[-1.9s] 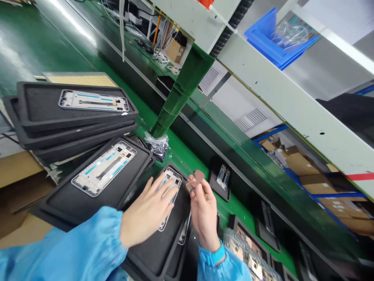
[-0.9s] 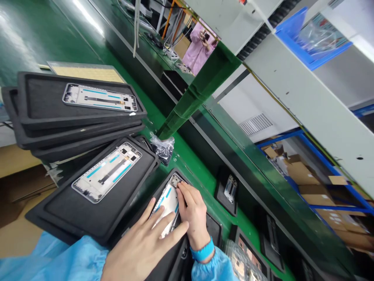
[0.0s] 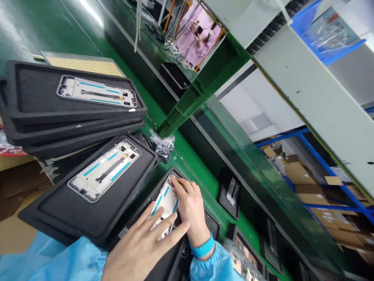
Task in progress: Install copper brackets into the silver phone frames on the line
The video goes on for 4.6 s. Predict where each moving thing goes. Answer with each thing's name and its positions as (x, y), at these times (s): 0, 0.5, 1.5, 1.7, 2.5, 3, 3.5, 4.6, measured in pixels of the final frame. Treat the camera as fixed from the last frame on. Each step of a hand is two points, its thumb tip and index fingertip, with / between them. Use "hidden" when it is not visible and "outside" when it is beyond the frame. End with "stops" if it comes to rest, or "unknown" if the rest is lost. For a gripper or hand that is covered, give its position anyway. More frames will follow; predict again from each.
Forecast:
copper bracket: (174, 180) (173, 178) (173, 178) (173, 178) (181, 186) (204, 165) (218, 152) hidden
copper bracket: hidden hidden hidden hidden hidden hidden outside (177, 251)
silver phone frame: (167, 203) (167, 203) (167, 203) (167, 203) (167, 203) hidden hidden (221, 173)
black foam tray: (155, 230) (155, 230) (155, 230) (155, 230) (152, 223) hidden hidden (220, 179)
left hand: (159, 233)/(188, 223) (158, 230)/(187, 220) (173, 241)/(187, 220) (172, 240)/(186, 217) (151, 200)/(146, 205) unknown
right hand: (176, 187)/(171, 178) (175, 185)/(170, 177) (176, 187)/(169, 176) (177, 190)/(170, 177) (225, 249)/(228, 221) outside outside (206, 243)/(202, 247)

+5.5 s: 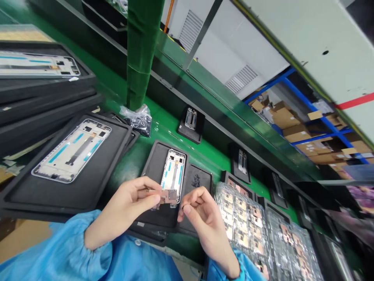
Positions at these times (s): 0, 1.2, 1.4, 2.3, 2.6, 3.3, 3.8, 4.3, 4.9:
copper bracket: (167, 197) (169, 192) (169, 195) (166, 192) (167, 190) (160, 187) (169, 193) (165, 203) (165, 199)
left hand: (163, 193)/(160, 194) (171, 199)/(167, 196) (170, 202)/(168, 198) (170, 196)/(162, 195) (169, 197)/(158, 196) (168, 195)/(152, 189) (177, 197)/(178, 207) (170, 200)/(176, 196) (166, 200)/(176, 191)
right hand: (186, 203)/(192, 206) (174, 203)/(182, 203) (171, 205)/(179, 204) (177, 200)/(179, 199) (171, 201)/(170, 206) (176, 203)/(173, 207) (184, 200)/(178, 205) (180, 203)/(178, 209) (177, 201)/(175, 207)

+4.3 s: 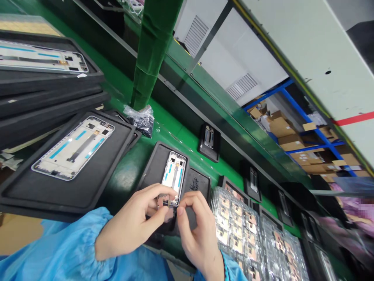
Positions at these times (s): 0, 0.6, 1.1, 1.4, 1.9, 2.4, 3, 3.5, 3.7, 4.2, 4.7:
copper bracket: (166, 206) (166, 202) (165, 201) (165, 201) (170, 212) (209, 190) (205, 162) (194, 153) (180, 157) stops
left hand: (172, 203)/(178, 199) (167, 203)/(178, 194) (170, 203)/(174, 191) (169, 205)/(173, 192) (172, 197)/(173, 190) (204, 190)/(193, 193) (177, 180)/(185, 171) (177, 178)/(183, 163) (173, 185)/(189, 175) (182, 195)/(193, 185) (183, 192)/(193, 185)
right hand: (181, 207)/(179, 213) (178, 204)/(175, 210) (178, 206)/(174, 215) (174, 203)/(173, 217) (181, 203)/(180, 217) (207, 195)/(212, 190) (208, 165)/(201, 160) (195, 156)/(193, 153) (183, 161)/(180, 157) (177, 162)/(175, 157) (178, 162)/(175, 158)

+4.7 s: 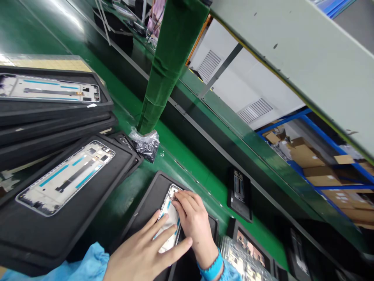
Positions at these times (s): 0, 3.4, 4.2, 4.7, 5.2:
copper bracket: (176, 194) (178, 169) (213, 154) hidden hidden
copper bracket: hidden hidden outside outside (161, 241)
silver phone frame: (170, 220) (166, 190) (210, 164) stops
black foam tray: (154, 234) (142, 196) (203, 167) stops
left hand: (176, 253)/(191, 240) (159, 166)/(149, 155) unknown
right hand: (176, 200)/(173, 194) outside outside outside (202, 244)/(199, 247)

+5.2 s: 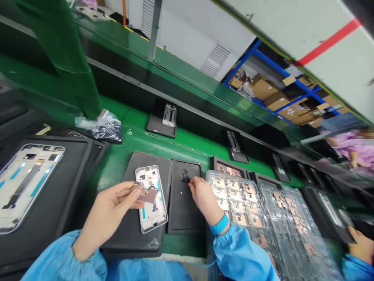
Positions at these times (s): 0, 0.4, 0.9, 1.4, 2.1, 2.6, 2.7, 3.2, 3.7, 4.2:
copper bracket: (147, 194) (145, 196) (148, 210) (146, 212) (144, 220) (162, 201) (172, 197) (181, 157) (143, 172) (143, 171)
left hand: (146, 186)/(144, 187) (143, 189)/(148, 187) (147, 205)/(153, 197) (146, 207)/(153, 194) (144, 210)/(151, 201) (155, 195)/(161, 197) (162, 196)/(170, 200) (156, 195)/(158, 184) (153, 217)/(168, 207) (149, 214)/(169, 206)
right hand: (192, 184)/(191, 186) (191, 186)/(186, 191) (165, 203)/(163, 210) (162, 207)/(160, 214) (155, 208)/(155, 219) (167, 216)/(173, 190) (175, 206)/(180, 187) (184, 157)/(179, 150) (145, 180)/(139, 173) (146, 179)/(137, 172)

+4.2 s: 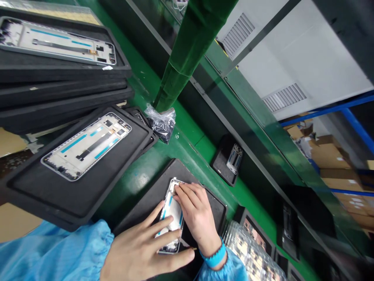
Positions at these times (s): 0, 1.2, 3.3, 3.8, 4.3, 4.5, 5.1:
copper bracket: hidden hidden hidden outside outside outside (153, 226)
silver phone frame: (172, 215) (172, 215) (172, 215) (204, 185) (233, 157) (229, 154) (218, 144)
black foam tray: (161, 219) (161, 219) (161, 219) (194, 187) (225, 158) (221, 155) (212, 146)
right hand: (177, 197)/(172, 185) (177, 196)/(170, 184) outside outside outside outside (204, 228)/(200, 227)

